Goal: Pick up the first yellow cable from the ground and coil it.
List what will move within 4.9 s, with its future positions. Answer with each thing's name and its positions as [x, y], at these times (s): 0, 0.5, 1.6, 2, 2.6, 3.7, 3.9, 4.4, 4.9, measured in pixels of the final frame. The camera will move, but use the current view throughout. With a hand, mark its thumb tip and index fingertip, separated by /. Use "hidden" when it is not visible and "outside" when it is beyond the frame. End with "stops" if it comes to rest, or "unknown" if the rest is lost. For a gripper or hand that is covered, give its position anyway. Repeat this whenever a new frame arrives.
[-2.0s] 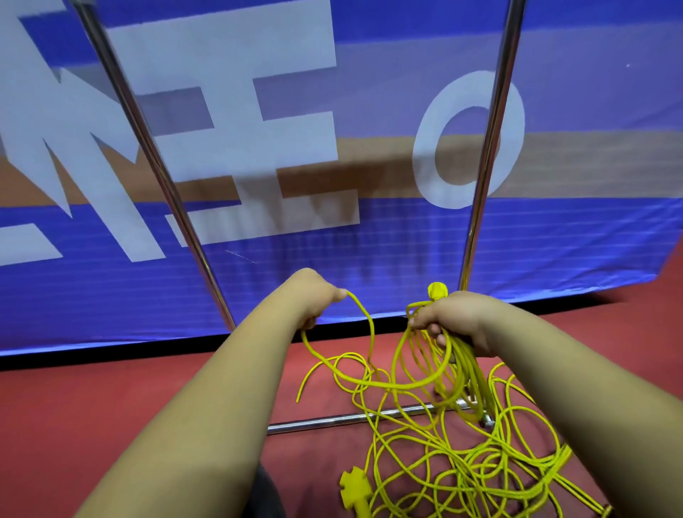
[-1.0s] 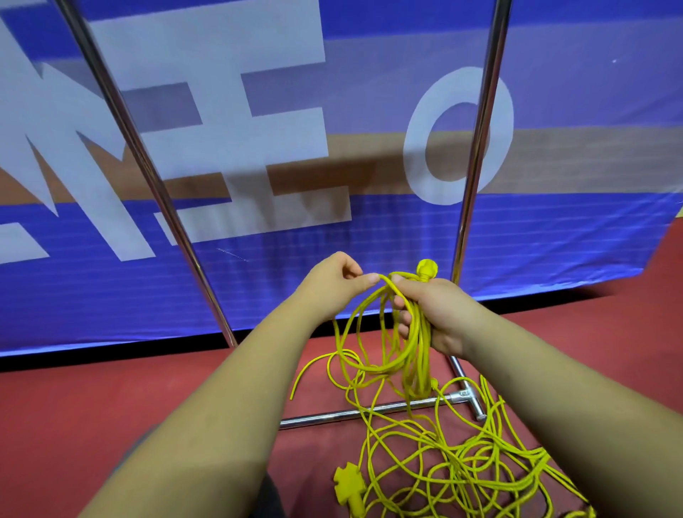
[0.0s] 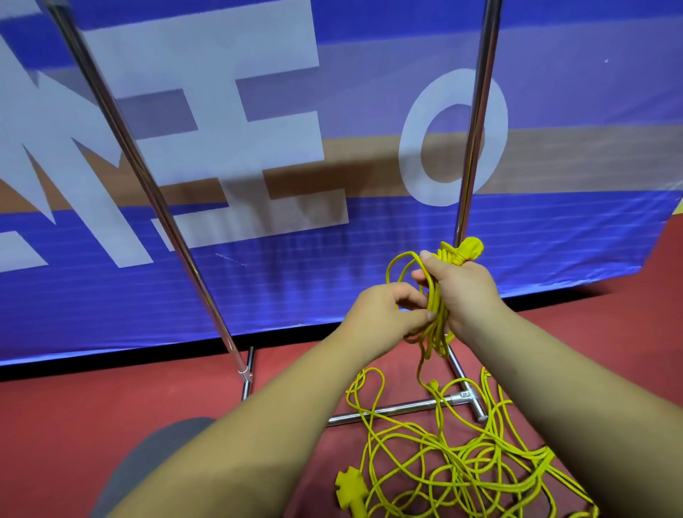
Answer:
yellow extension cable: [434, 308] [434, 305] [415, 338] [414, 333] [432, 339] [497, 299] [502, 297] [472, 298] [443, 315]
left hand: [431, 316]/[427, 310] [405, 284]/[404, 288] [384, 267]/[380, 270] [363, 266]/[366, 284] [364, 265]/[364, 294] [419, 383]/[421, 391] [388, 325]/[396, 336] [342, 206]/[358, 210] [317, 297]/[315, 301]
right hand: [422, 252]/[420, 268] [416, 262]/[414, 265] [378, 278]/[382, 303] [376, 294]/[373, 303] [394, 266]/[410, 277] [503, 210]/[513, 225] [501, 209]/[516, 223] [456, 224]/[471, 238] [415, 253]/[443, 272]

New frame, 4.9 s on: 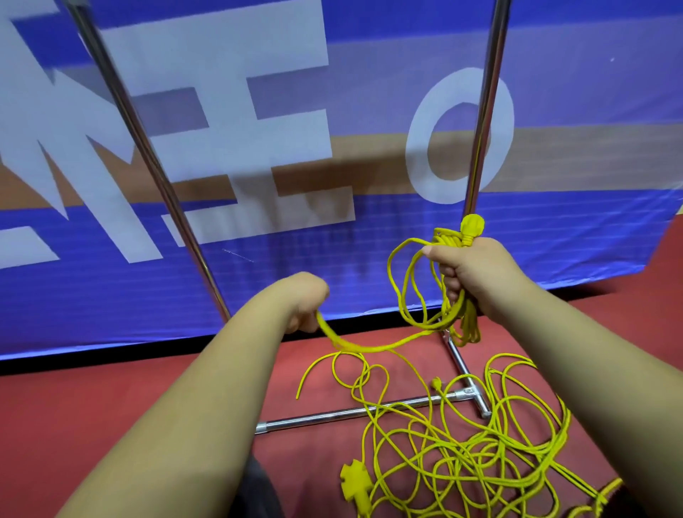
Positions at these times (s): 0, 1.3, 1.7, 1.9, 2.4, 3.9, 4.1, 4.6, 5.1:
yellow extension cable: [450, 310] [416, 337] [423, 328] [425, 327] [447, 312] [455, 307] [453, 309] [439, 318] [424, 327]
left hand: [325, 292]/[323, 295] [365, 241]/[375, 261] [362, 249]/[375, 266] [366, 241]/[379, 259] [355, 341]/[368, 327] [361, 305]/[370, 301] [372, 284]/[379, 273] [391, 270]/[381, 270] [381, 263]/[383, 268]
right hand: [423, 248]/[451, 267] [380, 294]/[376, 301] [393, 260]/[399, 276] [394, 239]/[401, 262] [427, 228]/[432, 242] [432, 235]/[458, 255] [425, 242]/[449, 261] [413, 271]/[418, 279] [400, 288]/[389, 288]

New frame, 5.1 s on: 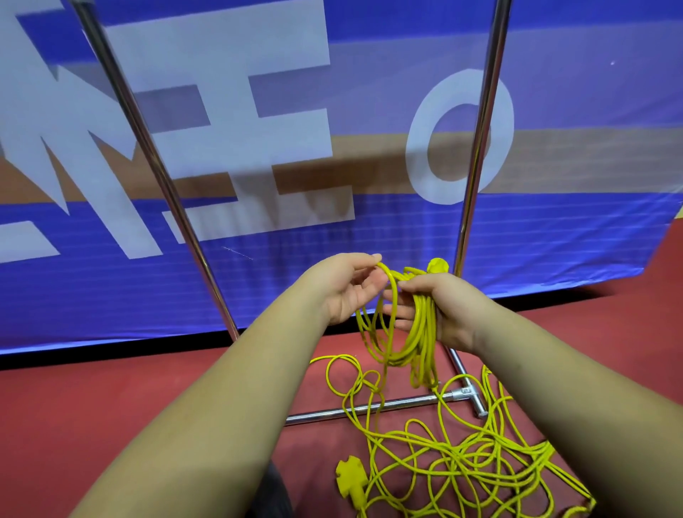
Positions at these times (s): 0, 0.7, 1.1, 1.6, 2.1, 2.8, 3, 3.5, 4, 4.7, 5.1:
yellow extension cable: [422, 326] [424, 333] [434, 319] [459, 300] [465, 303] [453, 308] [443, 312] [419, 324] [429, 325] [430, 311] [431, 313]
left hand: [380, 262]/[381, 266] [365, 262]/[364, 282] [374, 354]/[372, 349] [389, 328]/[405, 333] [348, 185]/[354, 167] [355, 267]/[368, 272] [362, 236]/[378, 238] [372, 252]/[373, 264] [374, 267]/[359, 269] [346, 270]/[350, 260] [378, 262]/[369, 221]
right hand: [398, 287]/[387, 287] [387, 276]/[393, 279] [416, 250]/[423, 254] [447, 229]/[455, 237] [449, 241]/[453, 248] [434, 250]/[440, 256] [416, 271]/[419, 278] [393, 271]/[392, 283] [395, 261]/[397, 277] [407, 251]/[398, 257] [400, 266]/[392, 272]

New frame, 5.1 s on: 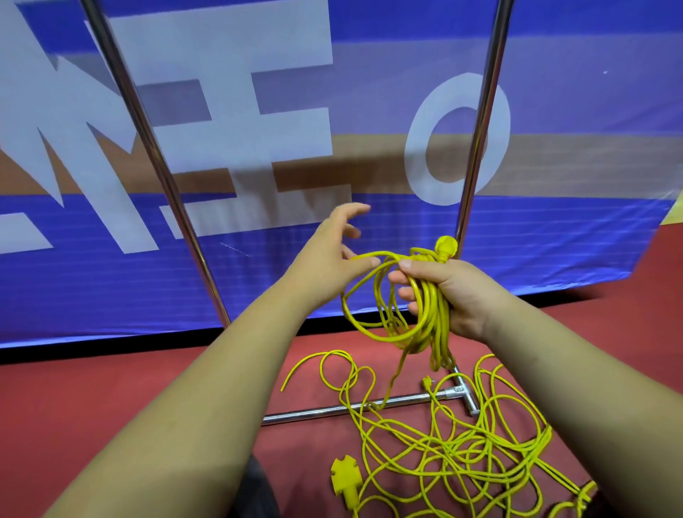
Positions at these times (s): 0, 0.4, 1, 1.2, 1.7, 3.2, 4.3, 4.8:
yellow extension cable: [430, 310] [423, 320] [429, 307] [434, 303] [434, 310] [436, 309] [441, 284] [453, 289]
left hand: [378, 258]/[370, 218] [358, 234]/[360, 239] [318, 290]/[313, 299] [354, 298]/[329, 280] [371, 253]/[346, 266] [373, 276]/[358, 262] [441, 316]/[428, 317] [433, 337]/[389, 290]
right hand: [400, 263]/[392, 269] [388, 276]/[383, 282] [403, 265]/[395, 272] [409, 254]/[396, 261] [409, 250]/[404, 255] [419, 226]/[410, 253] [431, 229]/[432, 237] [446, 230]/[453, 230]

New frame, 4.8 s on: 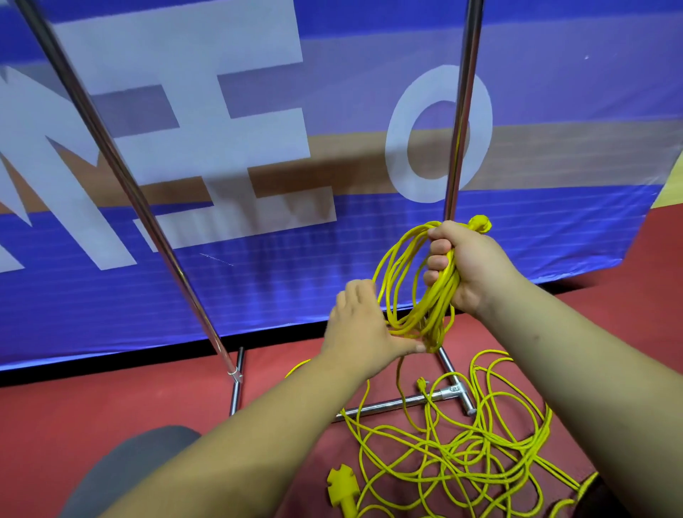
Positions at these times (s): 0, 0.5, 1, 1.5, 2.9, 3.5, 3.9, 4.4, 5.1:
yellow extension cable: [438, 294] [447, 287] [456, 279] [440, 281] [418, 304] [436, 301] [446, 302] [450, 319] [445, 342]
left hand: [420, 345]/[372, 297] [421, 426]/[430, 417] [361, 377]/[361, 386] [339, 249]/[343, 257] [377, 336]/[387, 332] [413, 379]/[418, 352] [379, 358]/[370, 355] [305, 283]/[306, 287] [320, 260]/[340, 268]
right hand: [427, 232]/[434, 233] [447, 217]/[454, 219] [471, 201]/[475, 205] [415, 240]/[438, 247] [403, 244]/[413, 256] [428, 234]/[435, 242] [434, 232]/[444, 240] [422, 268]/[427, 268] [421, 296]/[429, 302]

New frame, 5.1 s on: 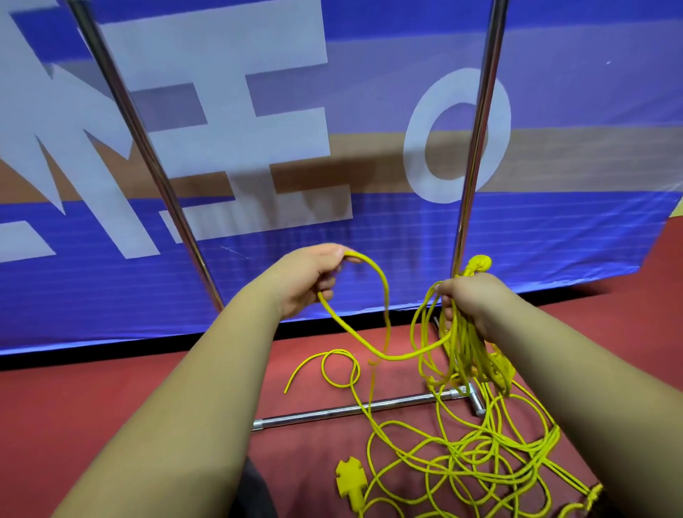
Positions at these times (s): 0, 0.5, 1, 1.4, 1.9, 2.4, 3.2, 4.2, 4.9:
yellow extension cable: [459, 336] [417, 328] [427, 325] [430, 324] [422, 321] [447, 299] [464, 294] [496, 289] [446, 273]
left hand: [340, 253]/[359, 262] [363, 243]/[380, 256] [359, 258]/[373, 261] [384, 269]/[386, 262] [364, 252]/[363, 257] [395, 308]/[394, 304] [381, 341]/[395, 332] [375, 257]/[352, 270] [376, 240]/[375, 258]
right hand: [436, 293]/[445, 298] [390, 292]/[385, 293] [401, 249]/[404, 271] [398, 256]/[401, 270] [388, 263]/[391, 274] [430, 227]/[442, 241] [460, 220]/[474, 234] [492, 202]/[513, 218] [435, 225]/[452, 244]

